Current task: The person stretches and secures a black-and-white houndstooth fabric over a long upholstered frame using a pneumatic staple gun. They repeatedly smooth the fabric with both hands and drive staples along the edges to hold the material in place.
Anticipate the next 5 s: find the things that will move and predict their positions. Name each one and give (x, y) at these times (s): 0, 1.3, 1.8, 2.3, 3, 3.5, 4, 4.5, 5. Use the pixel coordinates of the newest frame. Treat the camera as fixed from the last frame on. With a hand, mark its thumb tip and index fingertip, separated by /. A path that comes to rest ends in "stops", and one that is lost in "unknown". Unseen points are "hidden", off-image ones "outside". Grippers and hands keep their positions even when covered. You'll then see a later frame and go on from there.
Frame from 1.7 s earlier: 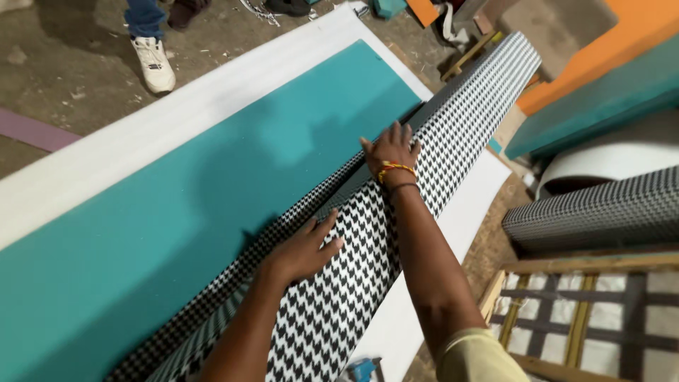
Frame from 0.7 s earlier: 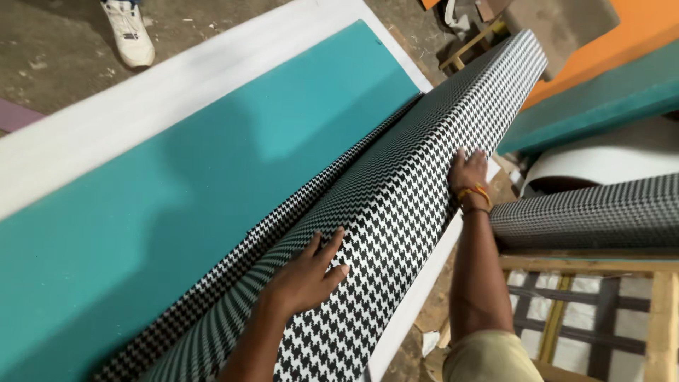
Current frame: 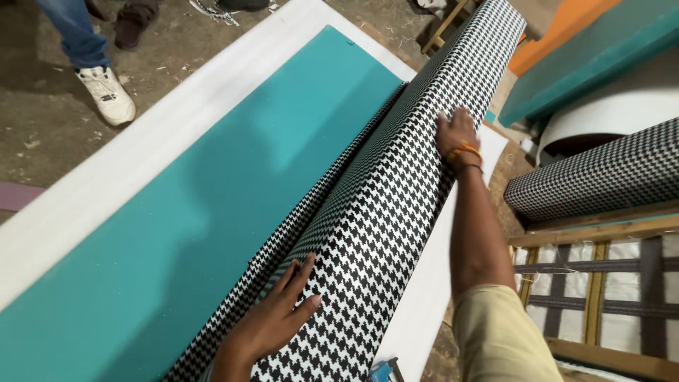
long frame covered in houndstooth fabric: (366, 244) (369, 235) (374, 219) (368, 220) (372, 209) (385, 216) (378, 202) (387, 183) (394, 175)
left hand: (318, 294)/(307, 256) (317, 339)/(289, 255) (304, 339)/(281, 262) (292, 311)/(282, 270) (305, 302)/(288, 267) (307, 305)/(288, 272) (381, 285)/(355, 234) (444, 219)/(424, 167) (445, 221)/(421, 173)
right hand: (440, 112)/(459, 111) (308, 303)/(301, 262) (310, 273)/(312, 222) (404, 80)/(428, 74) (418, 60)/(440, 53) (478, 90)/(501, 97) (467, 90)/(488, 97) (430, 86)/(445, 71) (449, 60)/(460, 51)

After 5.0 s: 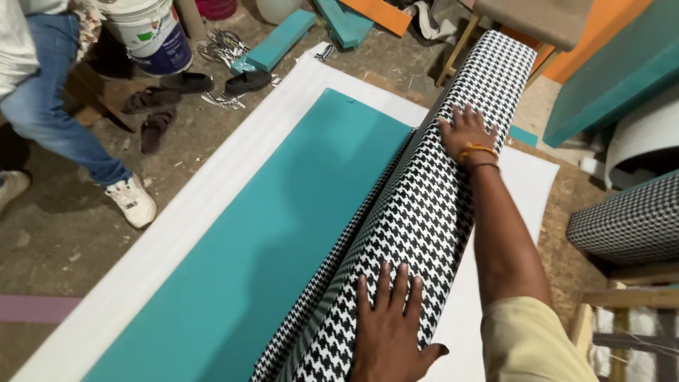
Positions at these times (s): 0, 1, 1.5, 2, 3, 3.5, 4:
long frame covered in houndstooth fabric: (387, 271) (400, 272) (388, 263) (396, 270) (403, 249) (413, 203) (411, 199)
left hand: (445, 347)/(411, 277) (452, 348)/(416, 280) (462, 346)/(409, 277) (452, 346)/(412, 281) (446, 336)/(409, 271) (484, 196)/(476, 152) (476, 207)/(483, 160)
right hand: (440, 121)/(454, 105) (497, 119)/(507, 127) (422, 263)/(429, 222) (449, 164)/(466, 142) (437, 172)/(455, 150) (504, 119)/(506, 111) (433, 49)/(464, 40)

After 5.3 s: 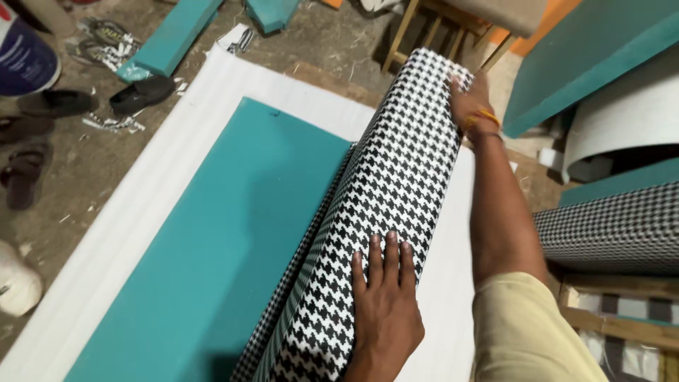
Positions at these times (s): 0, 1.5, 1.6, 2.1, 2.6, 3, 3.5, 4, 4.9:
long frame covered in houndstooth fabric: (345, 281) (354, 303) (350, 309) (329, 319) (312, 343) outside outside outside outside
left hand: (403, 298)/(400, 244) (414, 295)/(414, 237) (403, 283)/(414, 228) (452, 267)/(408, 218) (492, 317)/(475, 258) outside outside outside outside
right hand: (453, 83)/(490, 74) (482, 67)/(487, 86) (474, 62)/(494, 44) (380, 149)/(369, 145) (347, 245)/(330, 216) outside/(298, 358) outside/(316, 336) (334, 375)/(339, 323) outside

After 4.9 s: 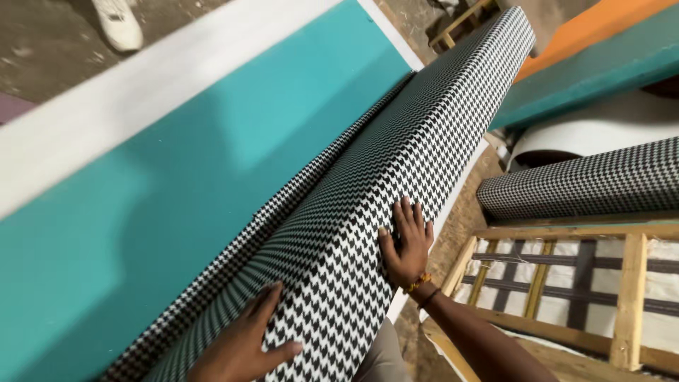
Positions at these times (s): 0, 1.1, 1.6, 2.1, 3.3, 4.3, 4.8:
long frame covered in houndstooth fabric: (350, 255) (328, 289) (319, 294) (314, 304) (300, 299) (319, 275) (306, 284)
left hand: (298, 341)/(273, 286) (309, 273)/(288, 231) (307, 270)/(284, 228) (307, 273)/(285, 231) (284, 255)/(276, 229) (336, 224)/(331, 189) (387, 320)/(380, 279)
right hand: (382, 229)/(396, 200) (271, 377)/(305, 336) (270, 374)/(303, 334) (272, 371)/(300, 333) (335, 324)/(332, 328) (373, 282)/(347, 290) (372, 296)/(354, 277)

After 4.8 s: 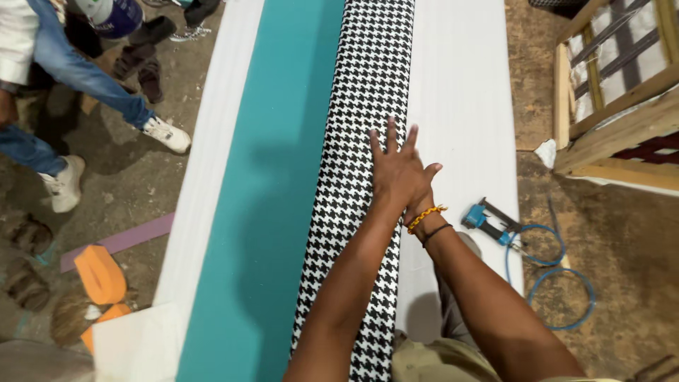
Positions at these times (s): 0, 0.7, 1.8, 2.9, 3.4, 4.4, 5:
long frame covered in houndstooth fabric: (355, 186) (364, 177) (348, 177) (350, 172) (344, 171) (359, 167) (366, 170)
left hand: (432, 163)/(410, 140) (371, 137)/(352, 113) (380, 173)/(394, 140) (378, 164)/(383, 128) (389, 161)/(387, 127) (400, 159)/(401, 110) (390, 132)/(378, 104)
right hand: (416, 159)/(396, 158) (405, 159)/(386, 169) (383, 177)/(371, 176) (376, 171)/(372, 176) (379, 160)/(375, 159) (408, 131)/(392, 137) (412, 122)/(401, 136)

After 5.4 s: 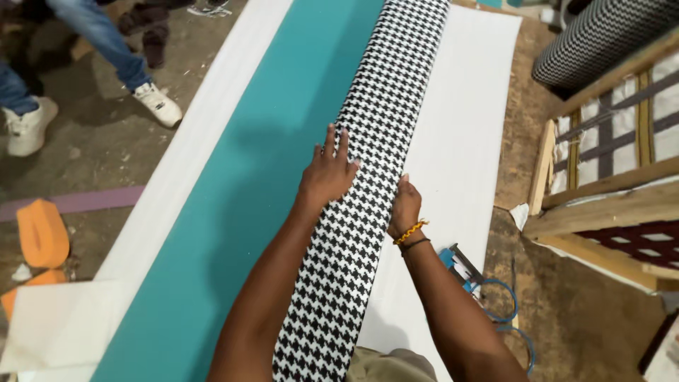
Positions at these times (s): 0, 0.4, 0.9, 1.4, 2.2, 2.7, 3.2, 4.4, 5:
long frame covered in houndstooth fabric: (355, 196) (339, 205) (340, 202) (346, 212) (344, 212) (341, 213) (340, 210) (343, 216) (342, 203)
blue pneumatic staple gun: (463, 270) (463, 270) (463, 270) (439, 274) (404, 236) (384, 221) (370, 234) (425, 305) (425, 305)
left hand: (359, 158)/(344, 132) (395, 196)/(396, 166) (361, 212)/(378, 181) (351, 223)/(363, 190) (354, 219)/(367, 182) (348, 219)/(365, 182) (344, 222)/(366, 178) (365, 223)/(375, 178) (414, 192)/(407, 152)
right hand: (407, 166)/(390, 176) (397, 179)/(380, 177) (423, 240)/(425, 252) (434, 292)/(446, 289) (405, 258)/(402, 246) (376, 246)/(378, 225) (367, 259)/(367, 244) (390, 305)/(392, 301) (380, 240)/(376, 242)

